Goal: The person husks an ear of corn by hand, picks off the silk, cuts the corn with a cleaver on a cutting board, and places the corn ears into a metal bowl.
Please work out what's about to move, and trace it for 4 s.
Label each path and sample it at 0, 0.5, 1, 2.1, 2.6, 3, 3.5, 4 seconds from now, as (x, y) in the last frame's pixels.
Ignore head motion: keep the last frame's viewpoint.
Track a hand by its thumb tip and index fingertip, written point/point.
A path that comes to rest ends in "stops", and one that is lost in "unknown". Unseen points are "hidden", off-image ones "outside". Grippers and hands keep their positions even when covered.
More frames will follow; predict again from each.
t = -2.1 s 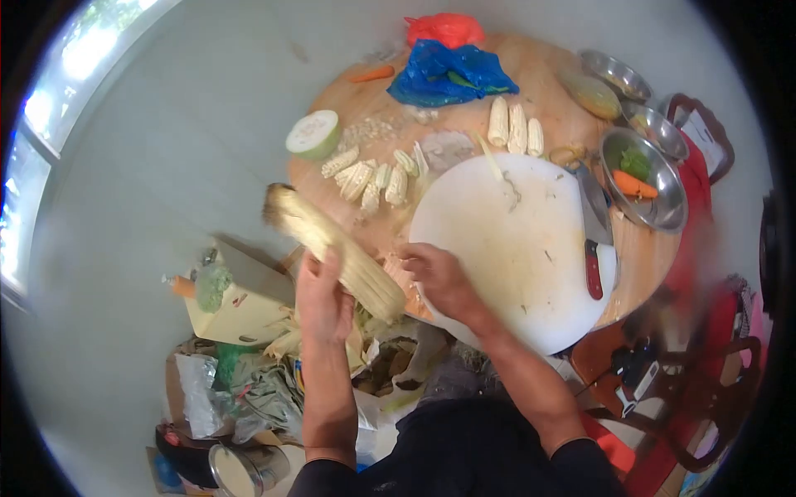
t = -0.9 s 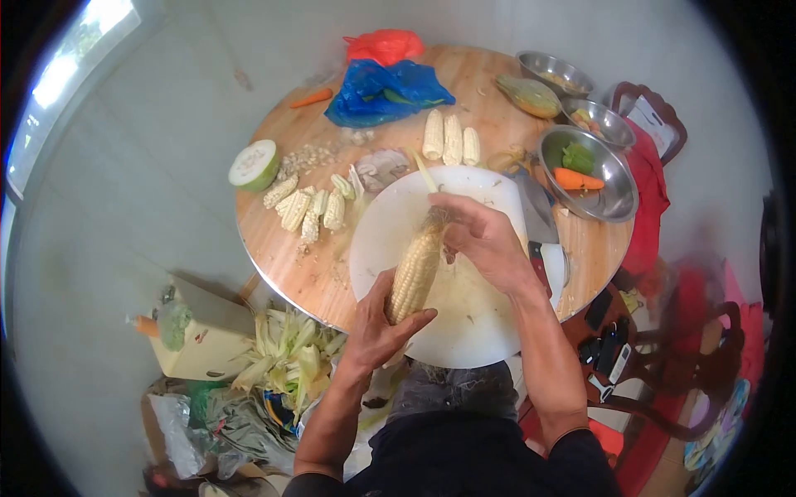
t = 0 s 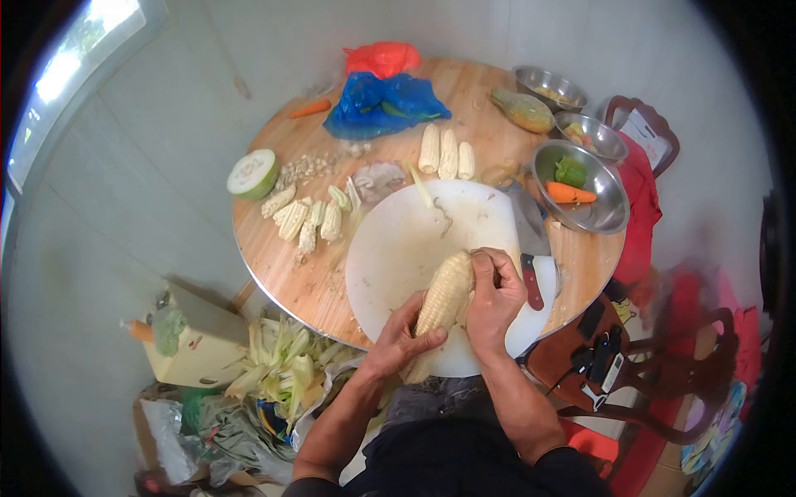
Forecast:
husked ear of corn: (440, 307) (423, 297) (399, 290) (402, 278) (390, 271) (368, 271) (410, 283) (409, 281)
tuft of brown corn silk: (448, 254) (456, 267) (435, 317) hidden hidden (462, 291) hidden hidden
left hand: (448, 328)/(441, 292) (417, 298)/(428, 274) (380, 274)/(408, 270) (377, 266)/(404, 259) (361, 254)/(393, 245) (338, 257)/(368, 244) (383, 266)/(409, 254) (385, 265)/(410, 254)
right hand: (476, 256)/(472, 257) (445, 268)/(450, 253) (438, 317)/(438, 318) (409, 288)/(425, 281) (427, 317)/(431, 311) (467, 288)/(477, 291) (415, 255)/(431, 255) (421, 268)/(431, 271)

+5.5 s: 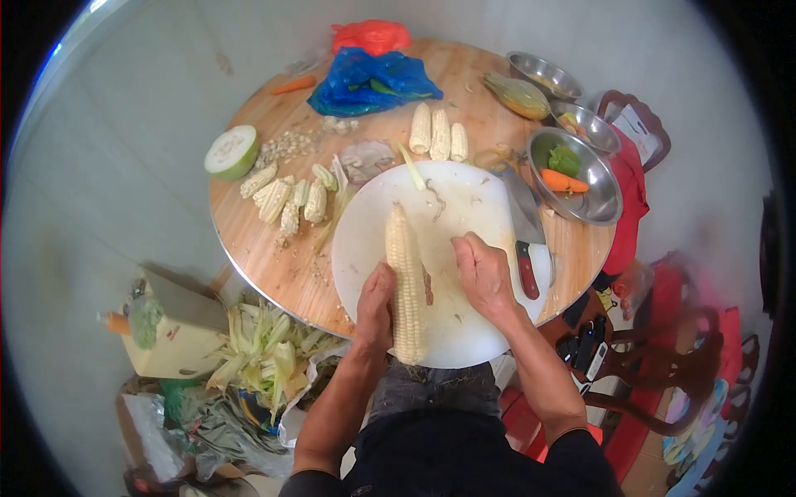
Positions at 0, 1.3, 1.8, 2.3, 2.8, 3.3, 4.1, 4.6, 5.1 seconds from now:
husked ear of corn: (405, 283) (394, 275) (416, 291) (427, 298) (410, 293) (426, 303) (422, 306) (418, 302) (408, 302)
left hand: (382, 263)/(415, 256) (362, 253)/(390, 243) (392, 258)/(421, 253) (420, 276)/(428, 255) (392, 269)/(415, 260) (412, 273)/(431, 262) (406, 273)/(432, 273) (400, 266)/(426, 267) (393, 263)/(420, 266)
right hand: (456, 246)/(456, 249) (420, 307)/(432, 313) (448, 235)/(448, 248) (442, 227)/(451, 233) (448, 279)/(460, 289) (449, 249)/(451, 258) (433, 271)/(441, 273) (442, 251)/(445, 255) (444, 288)/(450, 291)

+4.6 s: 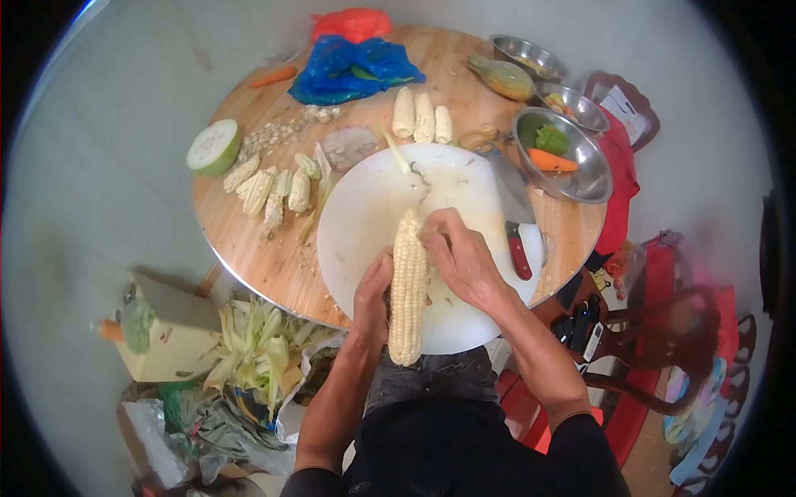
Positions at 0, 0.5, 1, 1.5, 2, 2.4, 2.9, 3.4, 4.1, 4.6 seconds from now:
husked ear of corn: (407, 287) (396, 287) (393, 279) (402, 277) (405, 275) (392, 269) (378, 266) (380, 273) (399, 276) (410, 277)
tuft of brown corn silk: hidden (427, 275) hidden hidden hidden (426, 294) (436, 310) (434, 325) (435, 266) hidden
left hand: (385, 250)/(413, 251) (378, 247)/(407, 250) (371, 247)/(399, 248) (379, 247)/(402, 244) (382, 245)/(404, 239) (365, 240)/(389, 237) (342, 242)/(375, 233) (350, 249)/(378, 237) (376, 256)/(394, 238) (396, 260)/(405, 239)
right hand: (429, 233)/(432, 237) (433, 271)/(439, 274) (410, 320)/(427, 320) (416, 290)/(425, 287) (422, 276)/(433, 277) (423, 291)/(429, 289) (420, 312)/(433, 314) (414, 327)/(431, 323) (436, 253)/(442, 257) (421, 226)/(433, 230)

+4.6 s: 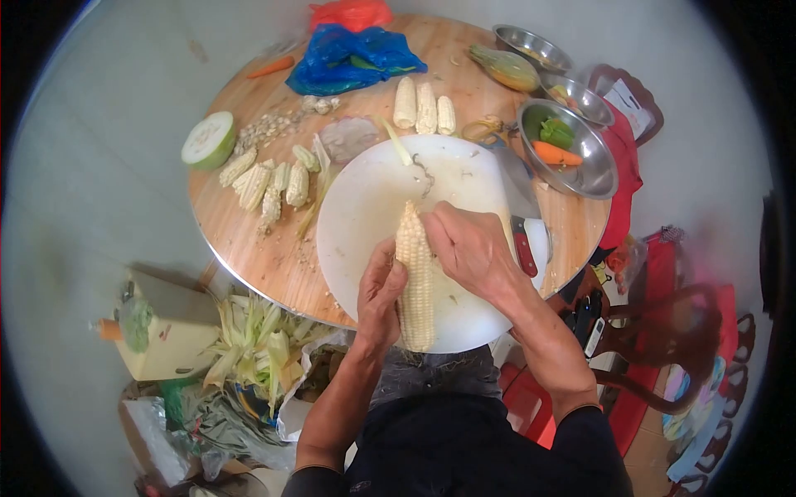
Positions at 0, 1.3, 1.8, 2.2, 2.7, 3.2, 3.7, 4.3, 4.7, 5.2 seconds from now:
husked ear of corn: (414, 276) (399, 269) (398, 269) (389, 266) (399, 271) (221, 268) (194, 288) (384, 268) (455, 265) (469, 271)
left hand: (400, 259)/(409, 236) (377, 247)/(394, 231) (370, 244)/(395, 235) (360, 239)/(388, 232) (377, 241)/(391, 228) (170, 244)/(195, 207) (135, 260)/(169, 214) (351, 254)/(375, 246) (377, 250)/(393, 274) (433, 287)/(434, 296)
right hand: (427, 223)/(438, 228) (414, 291)/(425, 289) (415, 272)/(421, 269) (424, 283)/(429, 284) (420, 255)/(429, 260) (405, 272)/(387, 282) (274, 344)/(263, 323) (386, 329)/(393, 298) (483, 296)/(440, 300) (499, 297)/(453, 311)

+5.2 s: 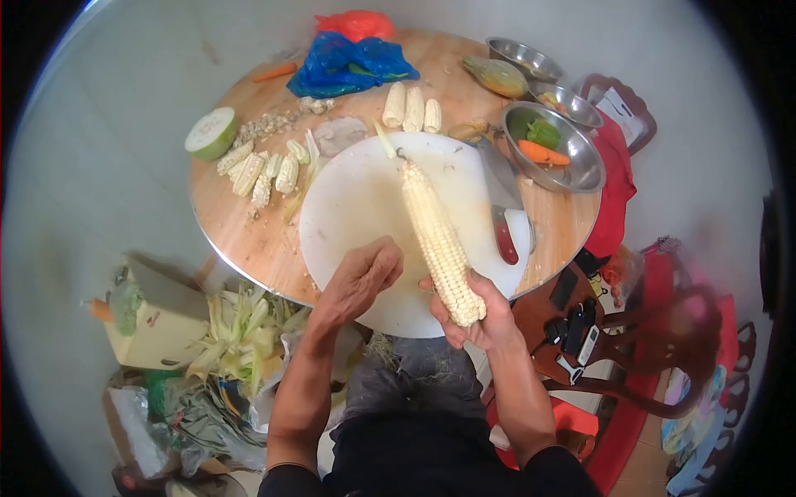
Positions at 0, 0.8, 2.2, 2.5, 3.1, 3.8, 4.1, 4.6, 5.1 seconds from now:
husked ear of corn: (439, 241) (427, 262) (435, 272) (441, 264) (465, 266) (462, 270) (454, 277) (457, 281) (462, 278)
left hand: (401, 255)/(405, 269) (412, 260)/(441, 245) (416, 262)/(441, 254) (428, 265)/(432, 261) (440, 362)/(424, 362) (429, 303)/(413, 323) (437, 281)/(424, 300) (412, 253)/(403, 276) (427, 260)/(416, 287)
right hand: (470, 268)/(424, 283) (476, 292)/(440, 295) (484, 294)/(451, 291) (468, 296)/(444, 299) (500, 280)/(459, 294) (508, 283)/(459, 292) (501, 287)/(450, 302) (501, 291)/(450, 313) (507, 290)/(458, 318)

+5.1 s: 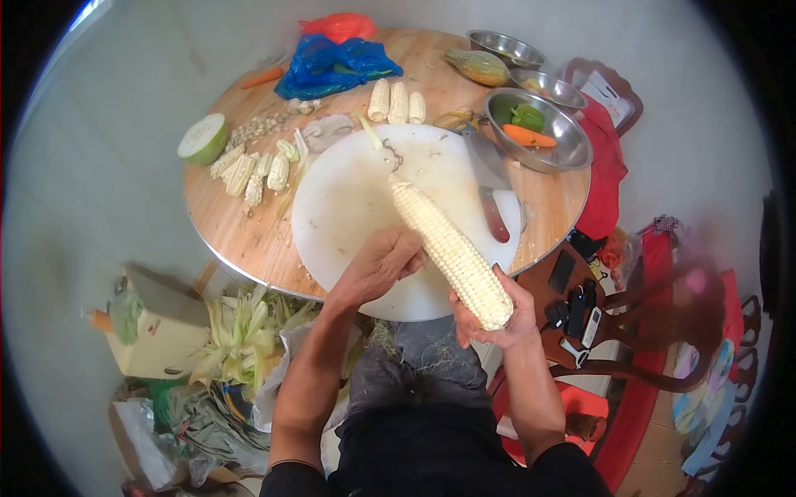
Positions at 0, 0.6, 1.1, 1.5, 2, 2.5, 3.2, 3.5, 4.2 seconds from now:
husked ear of corn: (451, 252) (458, 251) (440, 247) (411, 230) (377, 222) (380, 228) (373, 229) (377, 238) (386, 237)
left hand: (415, 237)/(407, 265) (423, 246)/(422, 265) (425, 229)/(440, 220) (396, 224)/(407, 198) (359, 218)/(363, 199) (364, 230)/(366, 203) (340, 234)/(353, 210) (349, 240)/(361, 212) (354, 229)/(366, 212)
right hand: (498, 262)/(450, 292) (500, 262)/(454, 276) (494, 242)/(441, 258) (490, 262)/(447, 258) (416, 332)/(403, 320) (404, 331)/(394, 338) (405, 313)/(403, 313) (444, 273)/(443, 275) (442, 277)/(440, 284)

